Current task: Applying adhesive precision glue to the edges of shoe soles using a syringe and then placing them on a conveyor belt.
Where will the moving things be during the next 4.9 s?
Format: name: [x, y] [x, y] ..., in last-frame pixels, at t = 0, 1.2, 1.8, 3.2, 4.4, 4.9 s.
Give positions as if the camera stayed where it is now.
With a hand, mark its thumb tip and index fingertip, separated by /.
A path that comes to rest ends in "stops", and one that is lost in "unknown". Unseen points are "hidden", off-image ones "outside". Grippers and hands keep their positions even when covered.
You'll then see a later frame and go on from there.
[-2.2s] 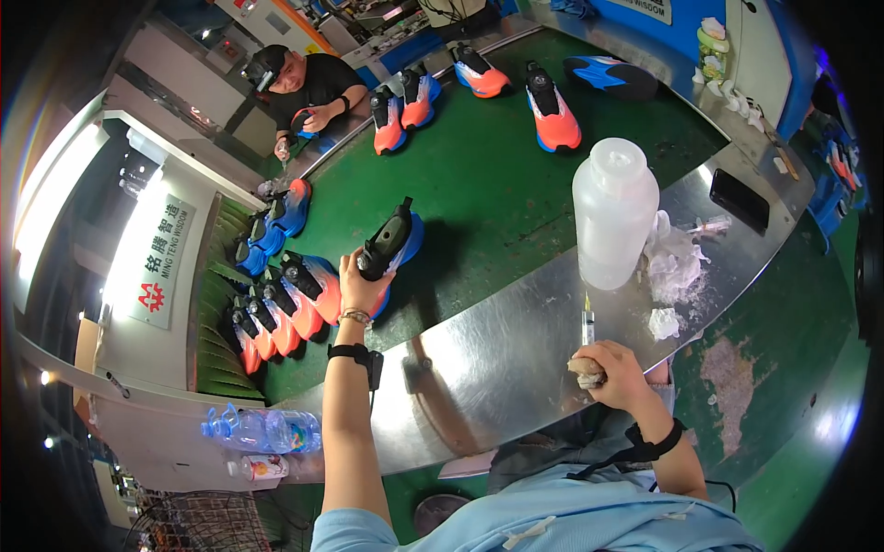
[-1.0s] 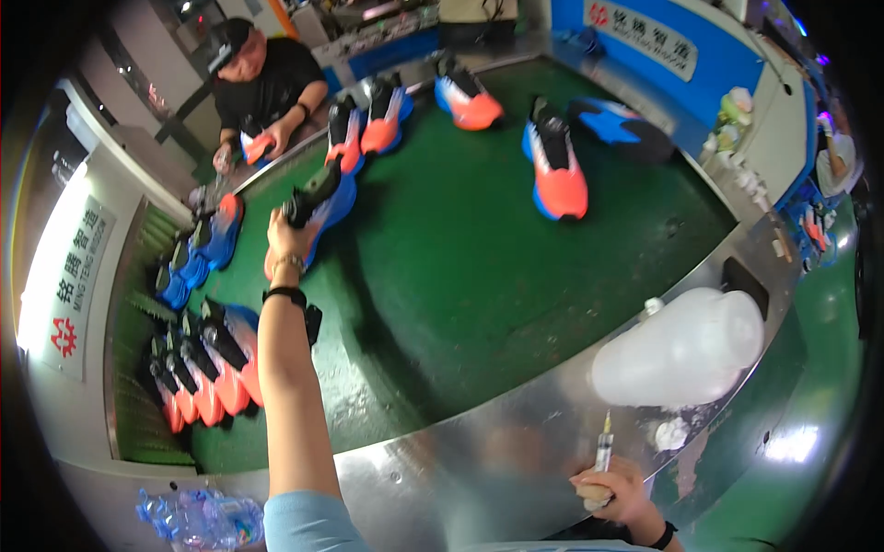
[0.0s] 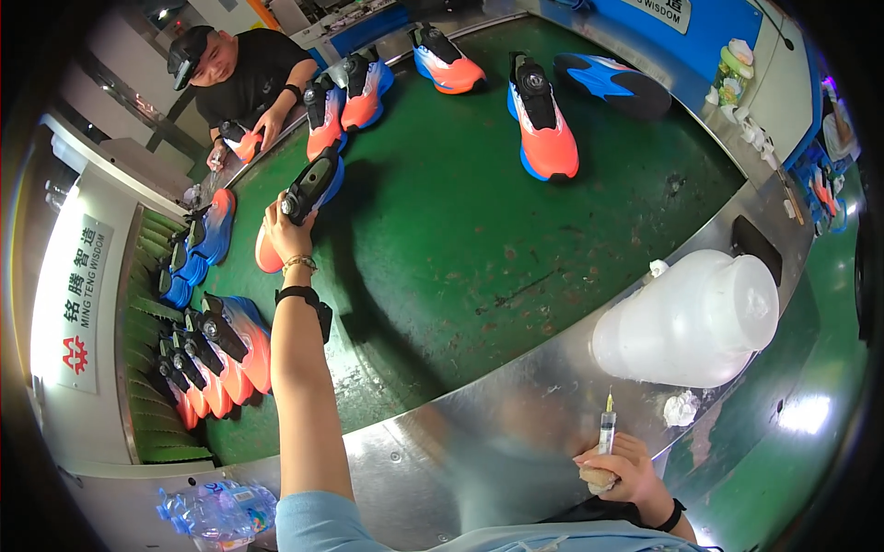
glue syringe with padded grip: [606, 436] [610, 433] [612, 436] [626, 452] [724, 430] outside
coral and blue sneaker: [304, 201] [303, 204] [257, 227] [237, 227] stops
coral and blue sneaker: [541, 121] [541, 121] [541, 121] [519, 123] outside outside
left hand: [313, 214]/[286, 191] [316, 217]/[286, 195] [275, 246]/[236, 241] [527, 135]/[523, 159] [389, 549]/[358, 495] outside/[510, 546]
right hand: [588, 475]/[591, 460] [593, 469]/[596, 458] [598, 466]/[603, 460] [617, 486]/[625, 476] [758, 433]/[731, 422] unknown

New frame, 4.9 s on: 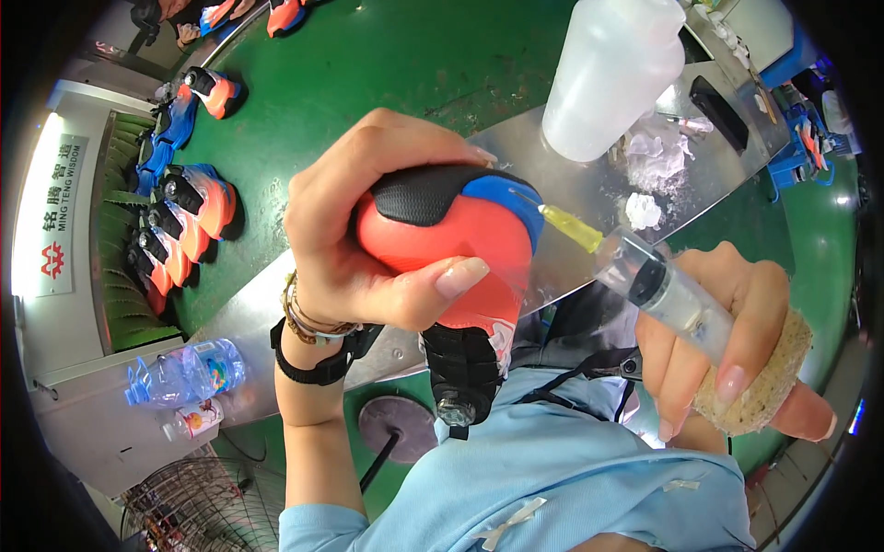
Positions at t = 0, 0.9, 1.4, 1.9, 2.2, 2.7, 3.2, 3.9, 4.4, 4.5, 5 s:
glue syringe with padded grip: [677, 301] [538, 250] [519, 293] [548, 300] [533, 267] [513, 255] [525, 288] [600, 326] [643, 316] [643, 315] [634, 316]
coral and blue sneaker: [463, 276] [404, 230] [377, 263] [371, 271] [382, 238] [394, 281] [443, 304] [475, 293] [506, 271] [508, 268] [510, 260]
left hand: [472, 261]/[460, 155] [297, 188]/[314, 117] [257, 162]/[283, 139] [246, 165]/[267, 154] [272, 203]/[281, 193] [318, 361]/[336, 360] [439, 402]/[440, 362] [502, 357]/[524, 314] [538, 303]/[553, 251] [539, 297]/[554, 248] [541, 264]/[559, 228]
right hand: [820, 437]/[729, 392] [722, 294]/[583, 287] [613, 311]/[539, 318] [623, 314]/[566, 324] [568, 282]/[537, 293] [557, 245]/[518, 272] [576, 258]/[539, 289] [679, 343]/[613, 370] [687, 325]/[617, 333] [688, 328]/[618, 331] [712, 383]/[642, 346]

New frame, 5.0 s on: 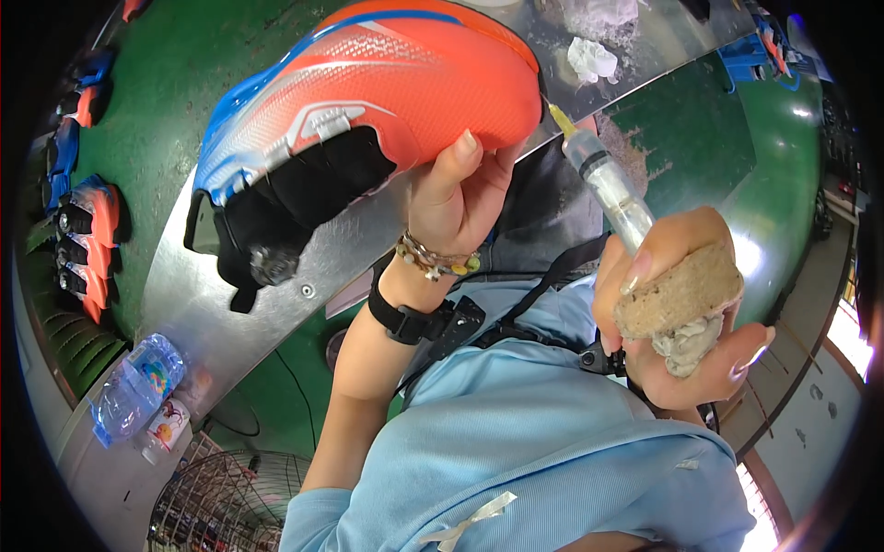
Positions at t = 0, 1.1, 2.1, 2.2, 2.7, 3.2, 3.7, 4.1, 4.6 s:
glue syringe with padded grip: [613, 196] [603, 197] [747, 101] [726, 95] [550, 117] [545, 97] [539, 101] [558, 104] [559, 109]
coral and blue sneaker: [359, 127] [357, 5] [247, 69] [232, 82] [109, 185] [85, 203] stops
left hand: [443, 133]/[470, 84] [412, 62]/[456, 56] [400, 116]/[422, 96] [354, 115]/[381, 97] [124, 224]/[131, 211] outside unknown
right hand: [774, 335]/[628, 246] [580, 400]/[589, 282] [654, 278]/[701, 120] [636, 258]/[686, 120] [511, 186]/[523, 127] [518, 168]/[529, 114] [509, 165]/[529, 110] [520, 157]/[539, 106] [538, 182]/[553, 124]

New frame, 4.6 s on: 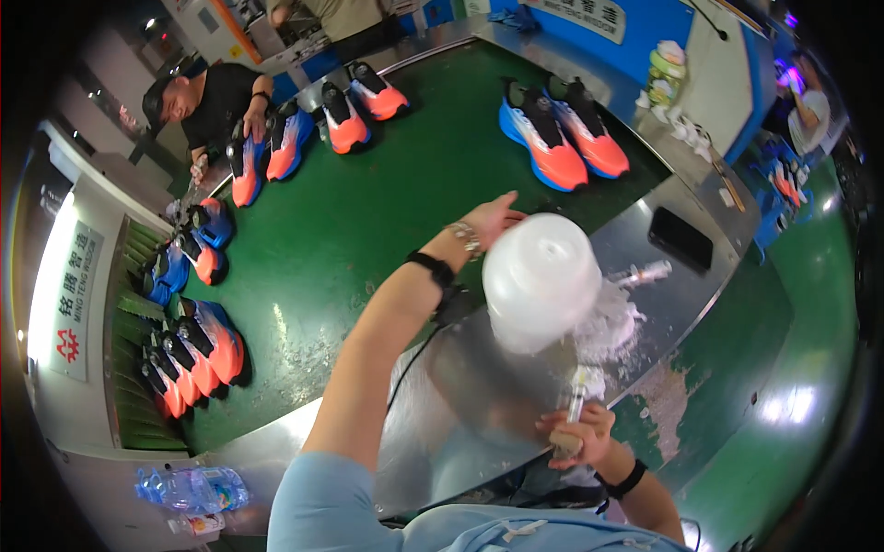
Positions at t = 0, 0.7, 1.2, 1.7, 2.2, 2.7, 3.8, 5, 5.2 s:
glue syringe with padded grip: [573, 411] [578, 426] [606, 409] [623, 382] [619, 409] [482, 531] [451, 472] [482, 460] [466, 447]
coral and blue sneaker: [544, 141] [523, 162] [391, 440] [349, 499] [371, 522] [379, 521] [360, 449] [365, 415] [369, 412]
left hand: [536, 197]/[542, 220] [517, 189]/[511, 200] [353, 501]/[359, 488] [303, 497]/[274, 469] [365, 493]/[335, 448] [388, 504]/[355, 451] [298, 428]/[298, 359] [261, 374]/[264, 360] [283, 419]/[292, 409]
right hand: [552, 458]/[566, 424] [557, 457]/[568, 433] [589, 427]/[605, 394] [633, 390]/[620, 372] [653, 407]/[618, 386] outside [533, 512]/[476, 487] [524, 478]/[497, 476] [491, 459]/[473, 459]

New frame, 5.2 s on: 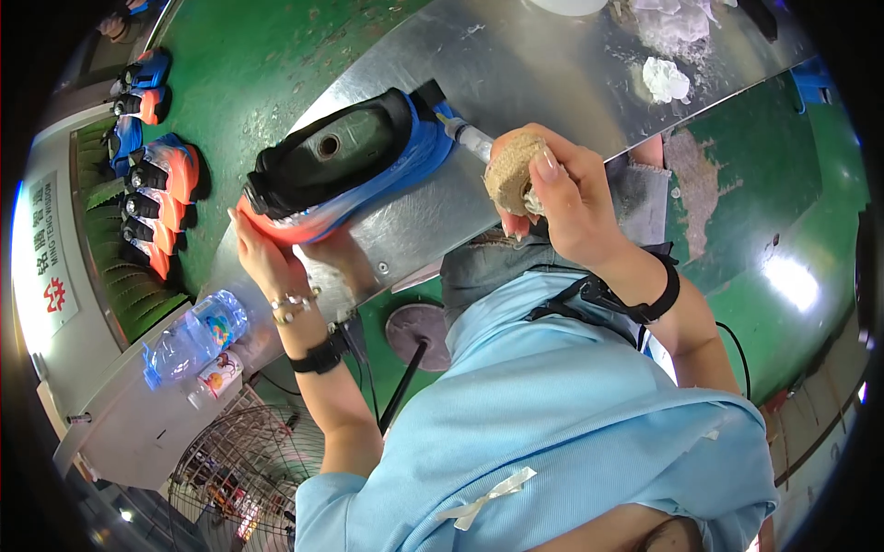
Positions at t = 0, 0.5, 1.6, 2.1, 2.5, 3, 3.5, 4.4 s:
glue syringe with padded grip: [481, 145] [473, 156] [651, 206] [672, 176] [638, 156] [619, 161] [682, 150] [443, 140]
coral and blue sneaker: [345, 166] [374, 200] [431, 155] [433, 111] [405, 58] [397, 44] [372, 61] [175, 100]
left hand: [237, 214]/[249, 198] [343, 309]/[359, 289] [509, 201]/[525, 138] [522, 133]/[533, 79] [497, 63]/[515, 43] [485, 47]/[516, 45] [477, 66]/[503, 64] [160, 127]/[173, 115]
right hand: [529, 159]/[495, 171] [541, 131]/[485, 171] [813, 244]/[686, 245] [802, 275]/[700, 230] [669, 289]/[645, 221] [606, 292]/[620, 224] [668, 289]/[664, 192] [431, 239]/[426, 169]

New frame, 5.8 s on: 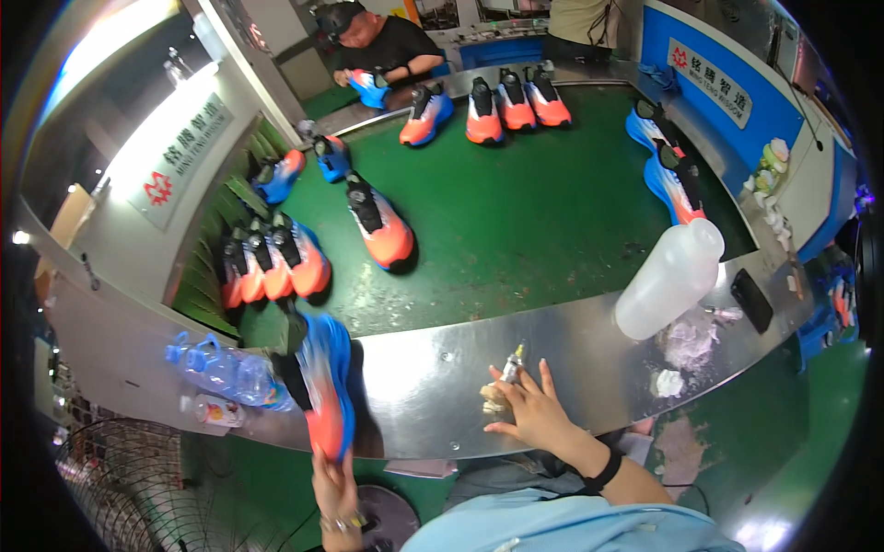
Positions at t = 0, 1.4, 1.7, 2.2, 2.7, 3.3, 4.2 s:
glue syringe with padded grip: [508, 375] [527, 388] [532, 385] [623, 387] [690, 381] [684, 385] [701, 376]
coral and blue sneaker: [320, 384] [311, 423] stops
coral and blue sneaker: [677, 189] [677, 189] [677, 189] [677, 189] [677, 189] [669, 175] [439, 437]
left hand: [315, 447]/[326, 433] [452, 440]/[439, 398] [459, 434]/[441, 397] [473, 330]/[466, 299] [666, 228]/[661, 253] [671, 190]/[662, 200] [372, 473]/[364, 450]
right hand: [492, 428]/[500, 381] [506, 433]/[516, 390] [508, 429]/[521, 391] [591, 419]/[613, 389] [676, 402]/[686, 388] [672, 407]/[681, 391] [713, 375]/[696, 369]

